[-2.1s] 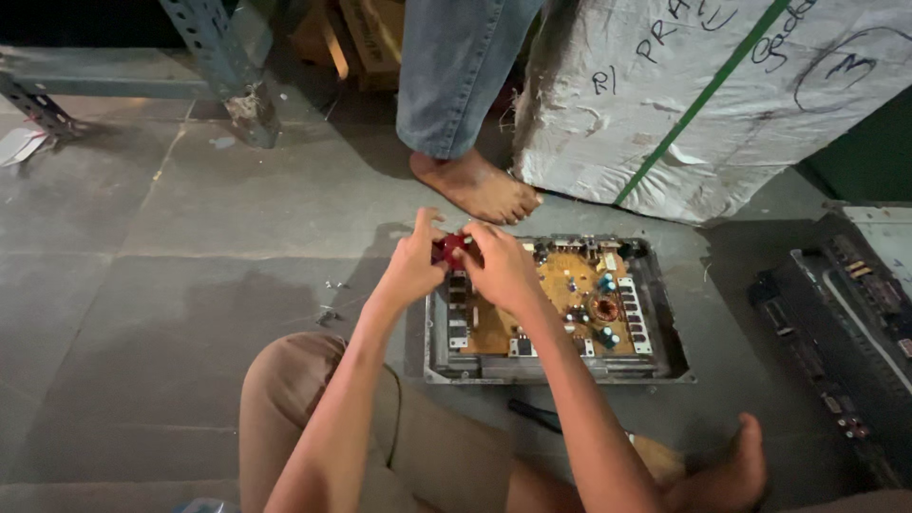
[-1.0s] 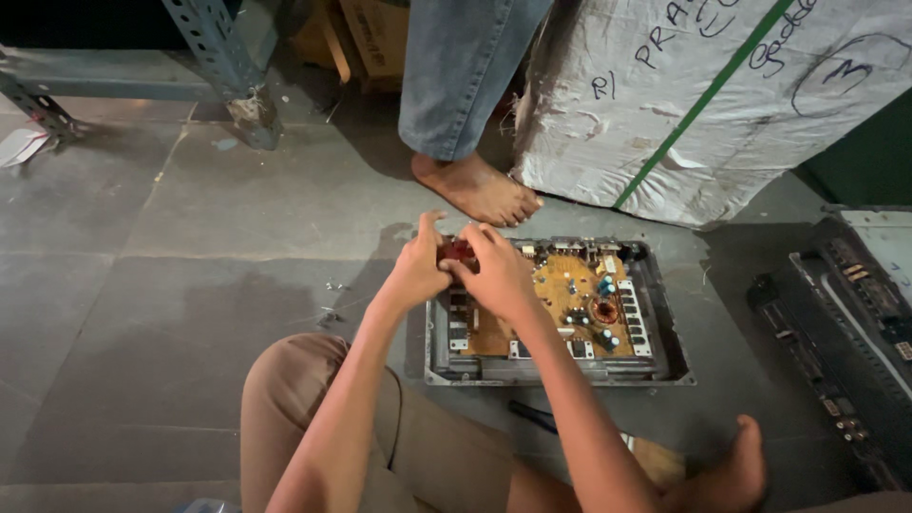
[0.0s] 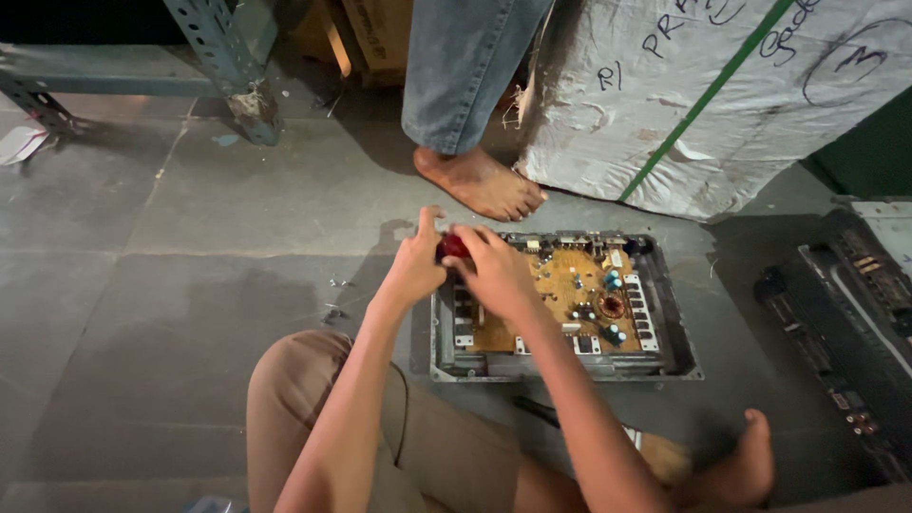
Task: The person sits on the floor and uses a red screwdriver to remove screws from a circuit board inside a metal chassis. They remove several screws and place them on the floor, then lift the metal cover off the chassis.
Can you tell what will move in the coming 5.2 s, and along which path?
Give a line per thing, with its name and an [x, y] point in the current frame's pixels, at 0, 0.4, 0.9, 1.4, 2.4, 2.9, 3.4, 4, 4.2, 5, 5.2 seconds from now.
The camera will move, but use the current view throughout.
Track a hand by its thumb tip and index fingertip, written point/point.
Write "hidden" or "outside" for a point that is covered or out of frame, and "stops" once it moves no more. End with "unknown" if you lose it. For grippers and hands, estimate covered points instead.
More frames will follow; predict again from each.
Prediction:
red stubby screwdriver: [453, 247] [463, 245] [448, 251] [453, 249] [481, 263] [580, 223] [585, 225] [632, 223] [680, 240] [761, 294] [803, 296]
left hand: [445, 259]/[440, 210] [449, 263]/[442, 213] [443, 264]/[440, 219] [443, 265]/[443, 216] [456, 267]/[458, 231] [364, 227]/[363, 221] [304, 270]/[297, 261] [328, 294]/[323, 294] [331, 289]/[328, 287] [328, 290]/[321, 288] [323, 293]/[313, 290]
right hand: [446, 259]/[453, 230] [453, 251]/[462, 236] [461, 258]/[450, 237] [449, 257]/[463, 242] [476, 254]/[501, 255] [607, 215]/[586, 228] [612, 218]/[594, 234] [666, 216]/[650, 234] [715, 231]/[697, 247] [771, 280]/[786, 287] [828, 282]/[836, 295]

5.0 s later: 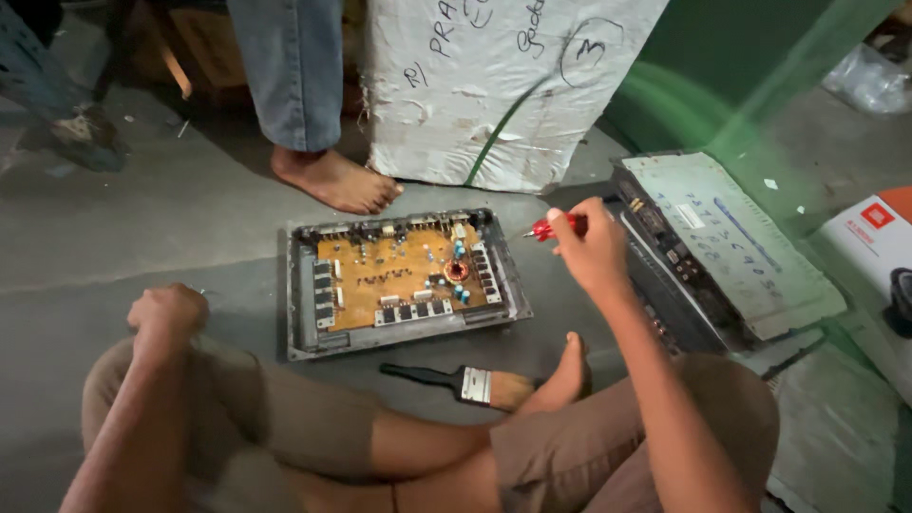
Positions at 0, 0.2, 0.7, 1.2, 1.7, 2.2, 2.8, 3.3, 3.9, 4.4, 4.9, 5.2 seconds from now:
red stubby screwdriver: [551, 228] [577, 224] [583, 231] [560, 246] [528, 260] [525, 258] [526, 261] [526, 260] [531, 268] [525, 277] [532, 274] [516, 295]
left hand: [189, 303]/[181, 303] [182, 307]/[171, 307] [171, 302]/[153, 295] [397, 261]/[390, 249] [496, 282]/[495, 276] [480, 269]/[489, 268] [482, 268]/[490, 271] [469, 256]/[494, 269] [483, 269]/[493, 272] [483, 266]/[490, 275] [468, 258]/[485, 279] [434, 253]/[467, 268]
right hand: [554, 215]/[569, 220] [588, 209]/[599, 219] [594, 212]/[603, 225] [561, 233]/[564, 221] [525, 260]/[522, 247] [523, 258]/[523, 246] [522, 270]/[521, 249] [526, 272]/[524, 250] [521, 282]/[512, 257] [508, 288]/[493, 268] [527, 283]/[511, 268] [521, 301]/[516, 294]

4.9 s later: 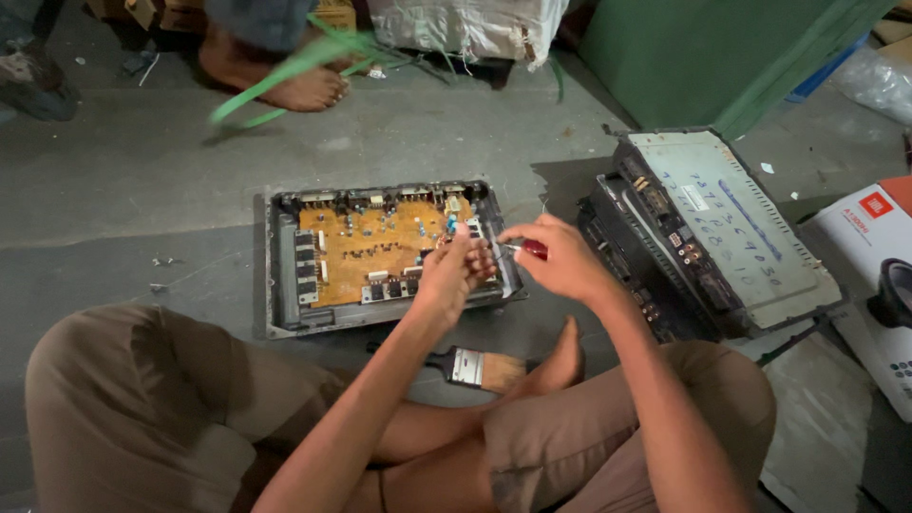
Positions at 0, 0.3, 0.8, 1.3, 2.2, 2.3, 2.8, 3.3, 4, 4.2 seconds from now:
red stubby screwdriver: [530, 248] [510, 269] [504, 273] hidden hidden hidden hidden hidden hidden hidden
left hand: [462, 228]/[479, 250] [425, 221]/[460, 238] [412, 220]/[456, 233] [415, 221]/[451, 235] [453, 239]/[455, 244] stops
right hand: [524, 257]/[508, 240] [515, 274]/[510, 267] [506, 280]/[505, 272] [513, 270]/[504, 244] [492, 255]/[500, 233] [496, 254]/[505, 240] [498, 252]/[505, 238] [500, 256]/[503, 235] [494, 263]/[491, 237] [494, 261]/[501, 240]

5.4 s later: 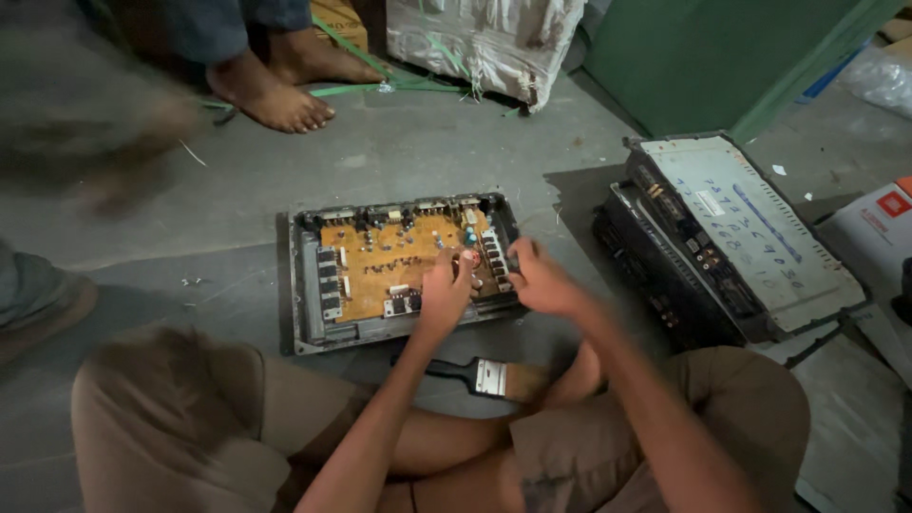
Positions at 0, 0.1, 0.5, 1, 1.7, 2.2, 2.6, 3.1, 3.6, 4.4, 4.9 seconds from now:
left hand: [468, 254]/[468, 258] [468, 254]/[468, 258] [467, 253]/[465, 250] [465, 251]/[467, 253] [469, 253]/[466, 253] [469, 255]/[466, 255] [416, 210]/[399, 198] [151, 262]/[143, 260] [179, 271]/[180, 272] [186, 292]/[189, 296] [165, 314]/[169, 315]
right hand: [507, 275]/[510, 249] [512, 260]/[519, 247] [510, 267]/[523, 257] [517, 278]/[504, 250] [515, 270]/[524, 253] [513, 267]/[518, 252] [510, 278]/[511, 250] [511, 282]/[515, 265] [508, 285]/[513, 270] [510, 284]/[511, 269] [506, 290]/[504, 272]

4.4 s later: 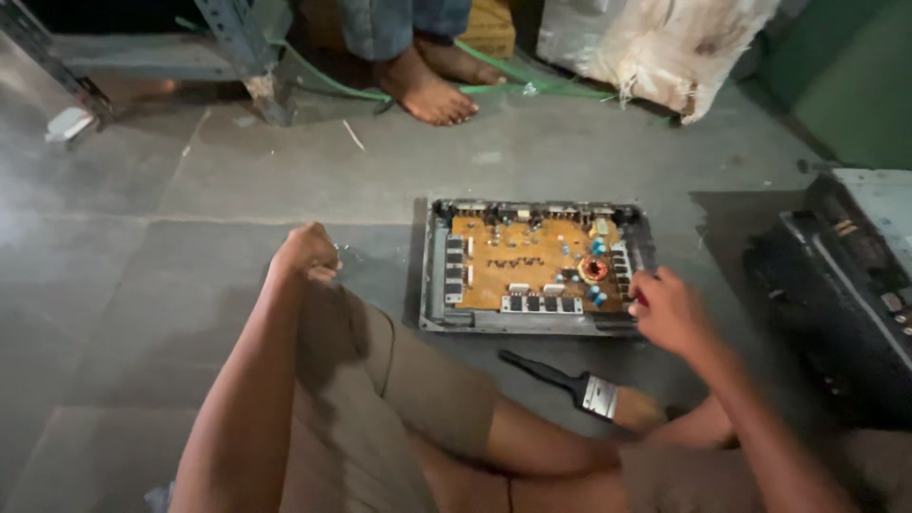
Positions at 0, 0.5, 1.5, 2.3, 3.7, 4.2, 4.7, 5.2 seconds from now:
left hand: [331, 263]/[333, 266] [312, 278]/[315, 280] [332, 265]/[333, 269] [349, 273]/[338, 268] [499, 219]/[501, 225] [514, 235]/[526, 233] [509, 237]/[511, 253] [522, 259]/[528, 251]

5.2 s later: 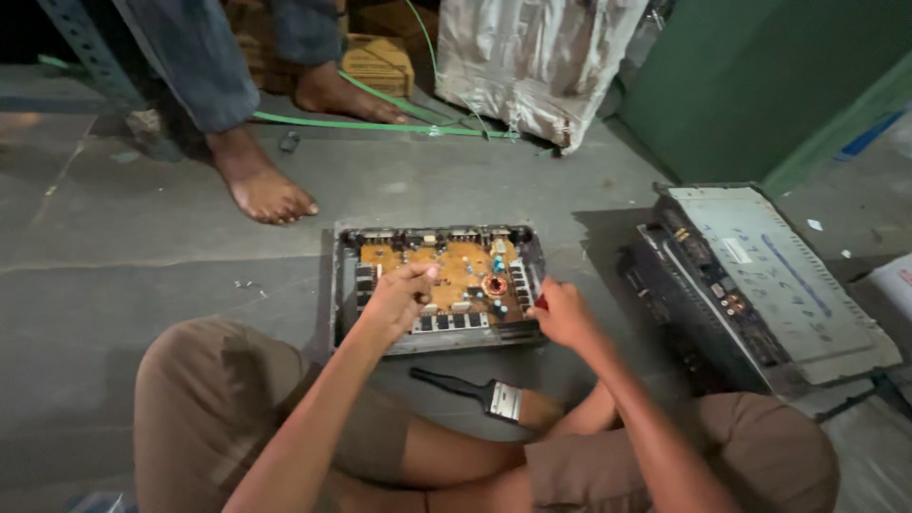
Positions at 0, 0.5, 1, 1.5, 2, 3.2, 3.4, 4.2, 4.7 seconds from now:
red stubby screwdriver: [542, 304] [543, 305] [538, 305] [537, 307] [538, 305] [479, 307] stops
left hand: [432, 277]/[438, 269] [431, 270]/[440, 274] [432, 275]/[430, 282] [443, 283]/[444, 292] [443, 283]/[446, 291] [451, 282]/[454, 288] [449, 282]/[454, 287] [454, 288]/[456, 289] [456, 285]/[451, 290]
right hand: [529, 311]/[543, 295] [532, 312]/[545, 298] [527, 313]/[546, 300] [526, 308]/[545, 299] [529, 306]/[546, 301] [467, 309]/[470, 287] [469, 307]/[468, 284] stops

